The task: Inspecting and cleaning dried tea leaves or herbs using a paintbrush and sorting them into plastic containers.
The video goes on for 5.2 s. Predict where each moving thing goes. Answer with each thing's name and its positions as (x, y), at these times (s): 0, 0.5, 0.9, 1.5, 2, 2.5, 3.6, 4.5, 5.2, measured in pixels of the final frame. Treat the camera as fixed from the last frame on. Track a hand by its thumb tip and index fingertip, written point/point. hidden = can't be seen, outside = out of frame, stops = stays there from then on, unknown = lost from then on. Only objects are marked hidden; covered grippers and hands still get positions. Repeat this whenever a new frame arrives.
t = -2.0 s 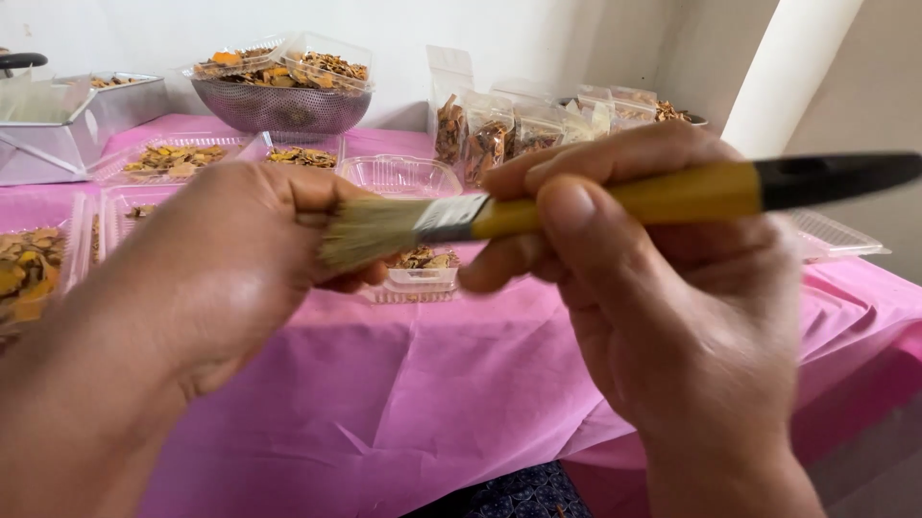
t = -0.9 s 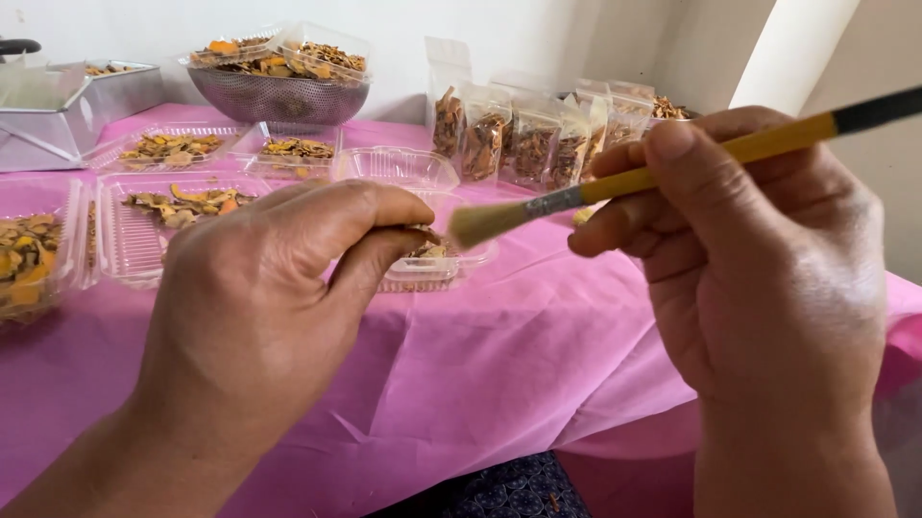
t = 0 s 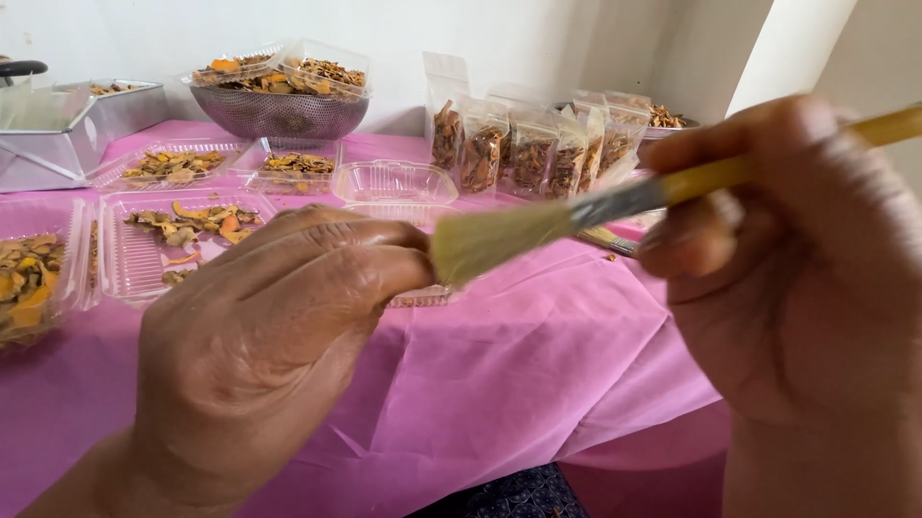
yellow-handled paintbrush: (720, 176) (690, 188) (684, 184) (732, 182) (730, 184) (712, 195) (578, 228) (609, 194) (654, 219)
dried orange herb slice: (420, 248) (427, 244) (432, 255) (401, 180) hidden hidden hidden hidden hidden
dried orange herb slice: hidden hidden hidden hidden (252, 238) (261, 231) (387, 305) (408, 281) (441, 322)
left hand: (394, 258)/(426, 274) (406, 239)/(412, 260) (418, 235)/(419, 258) (385, 179)/(405, 171) (238, 200)/(293, 194) (246, 240)/(247, 227) (374, 295)/(388, 276) (377, 299)/(391, 290) (411, 326)/(430, 312)
right hand: (783, 127)/(707, 146) (702, 158)/(666, 171) (719, 151)/(671, 171) (774, 158)/(735, 172) (780, 172)/(741, 165) (756, 165)/(714, 179) (584, 199)/(572, 205) (643, 162)/(619, 171) (683, 177)/(661, 196)

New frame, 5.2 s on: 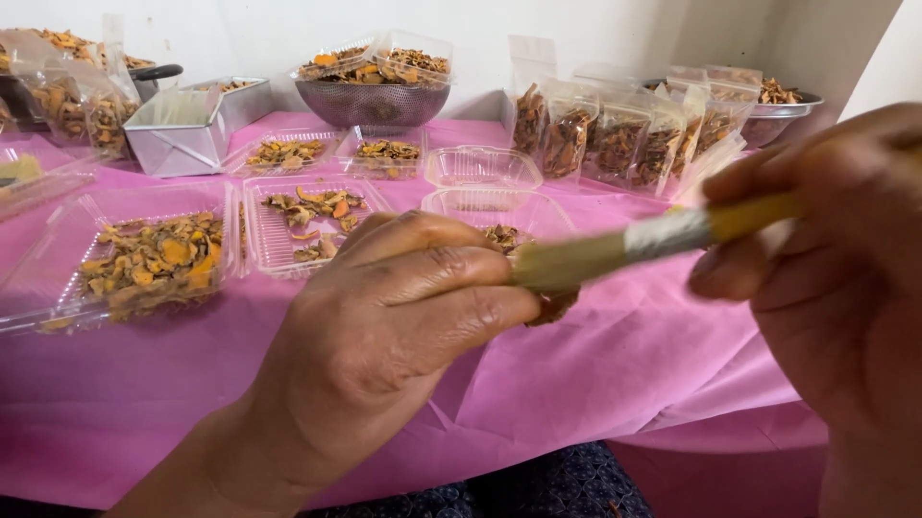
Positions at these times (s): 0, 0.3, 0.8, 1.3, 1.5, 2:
yellow-handled paintbrush: (778, 209) (805, 193) (829, 198) (818, 205) (815, 202) (801, 157)
dried orange herb slice: (550, 304) (532, 193) hidden hidden hidden hidden
dried tan herb slice: hidden hidden hidden (311, 184) (348, 130) (503, 240)
left hand: (525, 305)/(543, 293) (506, 206)/(524, 199) (386, 174)/(410, 183) (301, 195)/(316, 187) (348, 146)/(346, 134) (501, 275)/(507, 265)
right hand: (819, 163)/(789, 184) (832, 159)/(808, 185) (877, 173)/(824, 180) (863, 184)/(825, 187) (861, 179)/(820, 180) (854, 130)/(794, 145)

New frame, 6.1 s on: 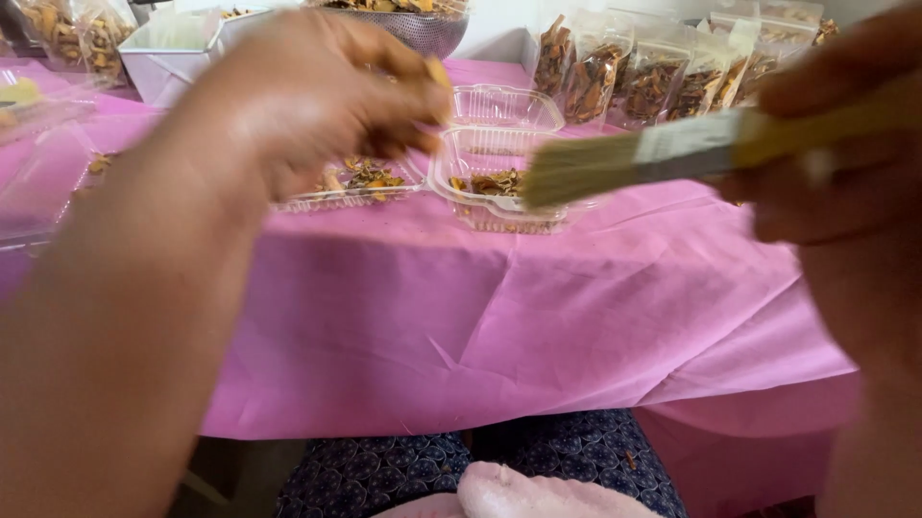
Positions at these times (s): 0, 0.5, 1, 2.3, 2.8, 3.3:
yellow-handled paintbrush: (814, 127) (776, 84) (910, 33) hidden hidden (874, 104)
dried brown herb slice: (436, 79) (511, 162) (537, 180) hidden hidden hidden
dried dark herb slice: hidden hidden hidden (291, 150) (305, 91) (389, 89)
left hand: (448, 101)/(439, 99) (512, 173)/(515, 158) (530, 171)/(536, 151) (265, 150)/(287, 138) (301, 119)/(306, 90) (399, 138)/(403, 104)
right hand: (838, 48)/(807, 34) (818, 51)/(779, 45) outside/(869, 9) unknown

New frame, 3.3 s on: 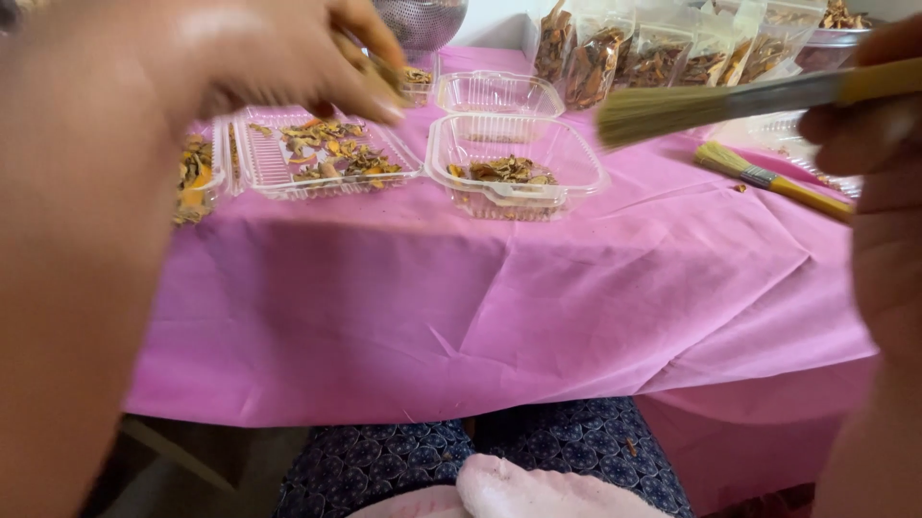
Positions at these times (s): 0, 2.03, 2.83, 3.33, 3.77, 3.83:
yellow-handled paintbrush: (879, 81) hidden (821, 122) (865, 120) (839, 119) (844, 117)
dried orange herb slice: hidden (313, 74) (522, 112) hidden hidden hidden
left hand: (394, 123)/(398, 88) (300, 82)/(300, 86) (491, 116)/(499, 122) (343, 96)/(383, 115) (305, 142)/(321, 144) (298, 132)/(322, 129)

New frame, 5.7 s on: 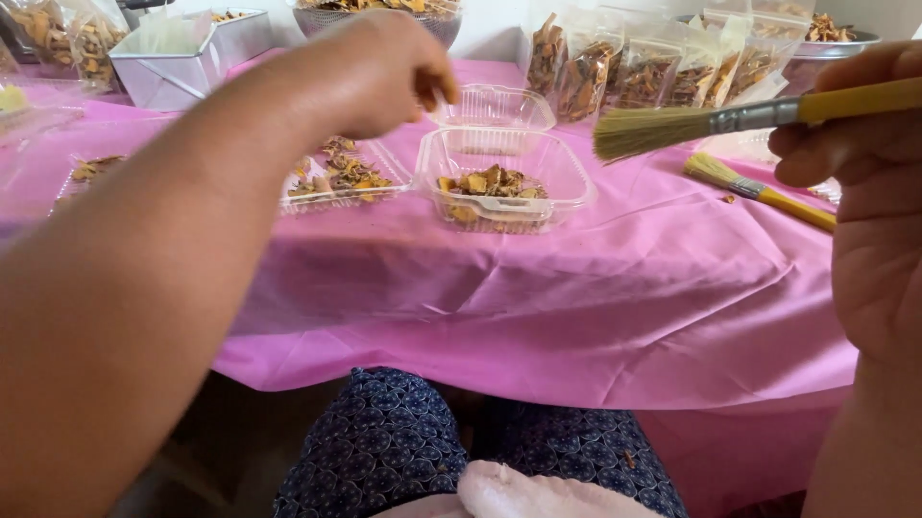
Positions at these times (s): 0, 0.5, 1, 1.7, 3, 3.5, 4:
yellow-handled paintbrush: (850, 102) hidden hidden (770, 102) hidden (870, 110) (861, 110)
shallow clear plastic tray of dried slices: (339, 173) (339, 173) (339, 173) (339, 173) (339, 173) (339, 173) (310, 155)
small dried herb slice: hidden hidden (337, 167) (467, 141) hidden hidden hidden
left hand: (397, 107)/(453, 106) (309, 160)/(327, 168) (327, 163)/(311, 177) (462, 130)/(486, 158) (326, 148)/(377, 142) (339, 174)/(338, 171) (305, 107)/(289, 128)

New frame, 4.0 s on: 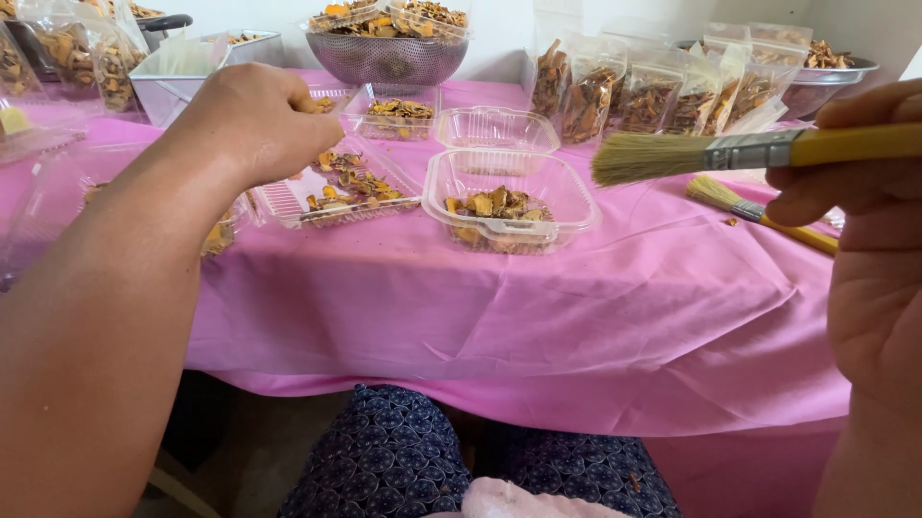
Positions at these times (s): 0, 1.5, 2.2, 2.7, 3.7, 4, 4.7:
yellow-handled paintbrush: (850, 142) (831, 154) (833, 152) (636, 38) (758, 71) (779, 79) (764, 87)
shallow clear plastic tray of dried slices: (331, 180) (337, 180) (337, 180) (367, 195) stops
dried brown herb slice: hidden hidden (315, 142) (395, 116) (517, 138) hidden hidden
left hand: (322, 131)/(306, 150) (292, 161)/(307, 168) (309, 152)/(313, 150) (394, 124)/(387, 128) (502, 142)/(502, 137) (454, 131)/(499, 154) (326, 171)/(338, 179)
right hand: outside/(856, 121) outside/(860, 126) outside/(863, 122) (632, 6)/(648, 28) (771, 35)/(746, 50) (803, 51)/(768, 66) (808, 62)/(768, 69)

